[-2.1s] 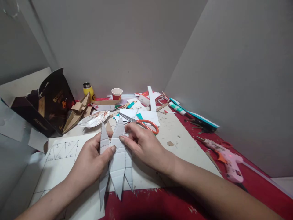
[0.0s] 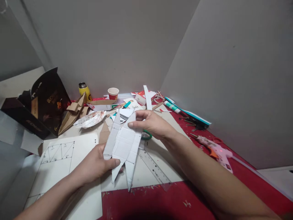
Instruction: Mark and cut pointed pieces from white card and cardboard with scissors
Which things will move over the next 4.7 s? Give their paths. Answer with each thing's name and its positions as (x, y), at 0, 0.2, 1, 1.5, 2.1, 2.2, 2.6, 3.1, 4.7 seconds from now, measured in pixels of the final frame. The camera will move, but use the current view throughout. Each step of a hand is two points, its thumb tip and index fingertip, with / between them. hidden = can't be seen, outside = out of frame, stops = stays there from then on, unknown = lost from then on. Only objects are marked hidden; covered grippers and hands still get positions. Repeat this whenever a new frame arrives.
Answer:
white leaf-shaped card piece: (124, 144) (124, 144) (125, 147) (125, 146) (112, 133) (113, 134) (114, 138) (115, 143) (112, 155)
white multi-pointed card template: (121, 147) (122, 147) (129, 152) (129, 151) (117, 138) (118, 139) (121, 149) (121, 153) (107, 162)
left hand: (123, 162)/(123, 160) (122, 160)/(124, 149) (124, 153)/(115, 130) (125, 151)/(114, 128) (113, 142)/(99, 122) (113, 143)/(101, 122) (117, 147)/(104, 126) (109, 134)/(108, 128) (104, 129)/(102, 120)
right hand: (128, 126)/(130, 124) (127, 127)/(131, 125) (127, 128)/(131, 127) (126, 127)/(134, 126) (117, 132)/(118, 136) (118, 133)/(116, 135) (120, 135)/(116, 135) (120, 136)/(118, 118) (113, 143)/(109, 135)

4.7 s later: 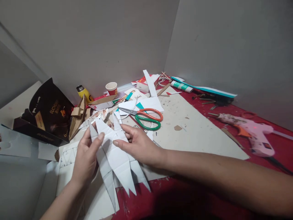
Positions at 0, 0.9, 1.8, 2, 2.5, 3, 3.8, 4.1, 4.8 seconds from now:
white leaf-shaped card piece: (115, 155) (110, 150) (107, 145) (104, 145) (93, 145) (94, 147) (98, 150) (100, 146) (76, 143)
white multi-pointed card template: (111, 163) (113, 162) (106, 161) stops
brown leaf-shaped cardboard piece: (110, 124) (110, 124) (110, 124) (110, 124) (110, 124) (110, 124) (111, 106) (105, 131) (112, 121)
scissors with green and orange handles: (143, 117) (143, 117) (138, 116) (137, 117) (141, 114) stops
left hand: (102, 131)/(101, 121) (95, 128)/(89, 129) (103, 130)/(103, 131) (100, 132)/(100, 131) (94, 130)/(92, 133) (97, 130)/(94, 131) (101, 132)/(102, 132) (97, 128)/(100, 128) (72, 121)/(69, 123)
right hand: (114, 143)/(109, 136) (118, 138)/(126, 144) (129, 113)/(132, 116) (144, 120)/(144, 116) (127, 130)/(131, 130) (127, 127)/(129, 127) (127, 95)/(131, 94) (123, 108)/(127, 107) (126, 107)/(127, 108)

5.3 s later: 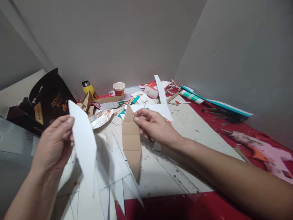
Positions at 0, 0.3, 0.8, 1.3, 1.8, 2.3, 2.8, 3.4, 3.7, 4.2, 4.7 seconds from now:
white leaf-shaped card piece: (104, 154) (121, 161) (97, 150) (119, 163) (125, 159) (126, 160) (103, 148) (103, 159) (108, 168) (110, 173) (110, 174)
brown leaf-shaped cardboard piece: (131, 142) (133, 144) (135, 129) (134, 147) (133, 140) (131, 141) (144, 134) (141, 132) (142, 132) (142, 129) (141, 126)
right hand: (134, 118)/(134, 119) (128, 129)/(130, 130) (137, 117)/(138, 115) (130, 130)/(129, 129) (127, 134)/(125, 132) (126, 135)/(123, 135) (140, 114)/(135, 116) (140, 118)/(133, 114) (141, 117)/(134, 113) (142, 115)/(134, 112) (143, 114)/(136, 108)

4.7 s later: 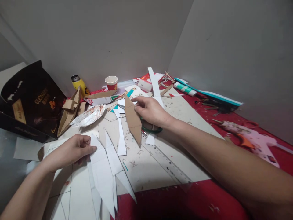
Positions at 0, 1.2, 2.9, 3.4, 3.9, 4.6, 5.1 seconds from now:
white leaf-shaped card piece: (102, 171) (99, 183) (105, 175) (104, 171) (104, 171) (100, 148) (76, 139)
brown leaf-shaped cardboard piece: (133, 120) (112, 148) hidden (132, 134) stops
scissors with green and orange handles: (149, 125) (149, 125) (149, 125) (149, 125) (149, 125) (143, 117) (142, 116)
left hand: (99, 149)/(86, 153) (111, 141)/(115, 139) (100, 145)/(91, 152) (98, 138)/(93, 146) (97, 136)/(90, 144) (98, 130)/(98, 129) (76, 122)/(74, 120)
right hand: (136, 108)/(129, 102) (118, 127)/(122, 125) (117, 139)/(112, 136) unknown

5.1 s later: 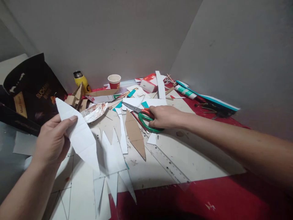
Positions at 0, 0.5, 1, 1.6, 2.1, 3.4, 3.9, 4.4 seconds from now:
white leaf-shaped card piece: (80, 136) (96, 153) (110, 167) (101, 161) (101, 161) (101, 161) (94, 158) (90, 150)
scissors with green and orange handles: (144, 116) (153, 116) (143, 133) (137, 128) (136, 129) (136, 132) (134, 135) (134, 145)
left hand: (81, 118)/(78, 115) (98, 129)/(97, 125) (111, 146)/(98, 124) (111, 166)/(107, 146) (107, 161)/(100, 143) (103, 164)/(99, 143) (98, 153)/(93, 128) (90, 130)/(91, 127)
right hand: (151, 122)/(151, 117) (142, 125)/(154, 128) (130, 143)/(143, 145) (122, 140)/(135, 143) (122, 142)/(135, 142) (125, 146)/(136, 146) (123, 150)/(135, 149) (125, 160)/(131, 154)

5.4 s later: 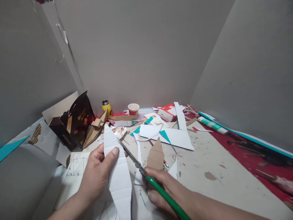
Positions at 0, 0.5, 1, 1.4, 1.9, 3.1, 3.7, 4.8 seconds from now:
white leaf-shaped card piece: (118, 172) (118, 175) (118, 177) (117, 178) (115, 180) (122, 179) (113, 187) (109, 195)
scissors with green and orange handles: (150, 179) (151, 181) (150, 183) (151, 184) (150, 182) (154, 168) (157, 149) (160, 150)
left hand: (119, 148)/(121, 143) (121, 149)/(123, 154) (120, 147)/(123, 144) (120, 146)/(124, 144) (117, 142)/(121, 138) (123, 147)/(127, 145) (115, 165)/(112, 162) (107, 166)/(106, 157)
right hand: (143, 200)/(145, 191) (146, 205)/(149, 197) (146, 194)/(144, 197) (144, 192)/(144, 194) (143, 193)/(150, 194) (145, 170)/(149, 174) (157, 149)/(161, 149) (123, 162)/(120, 147)

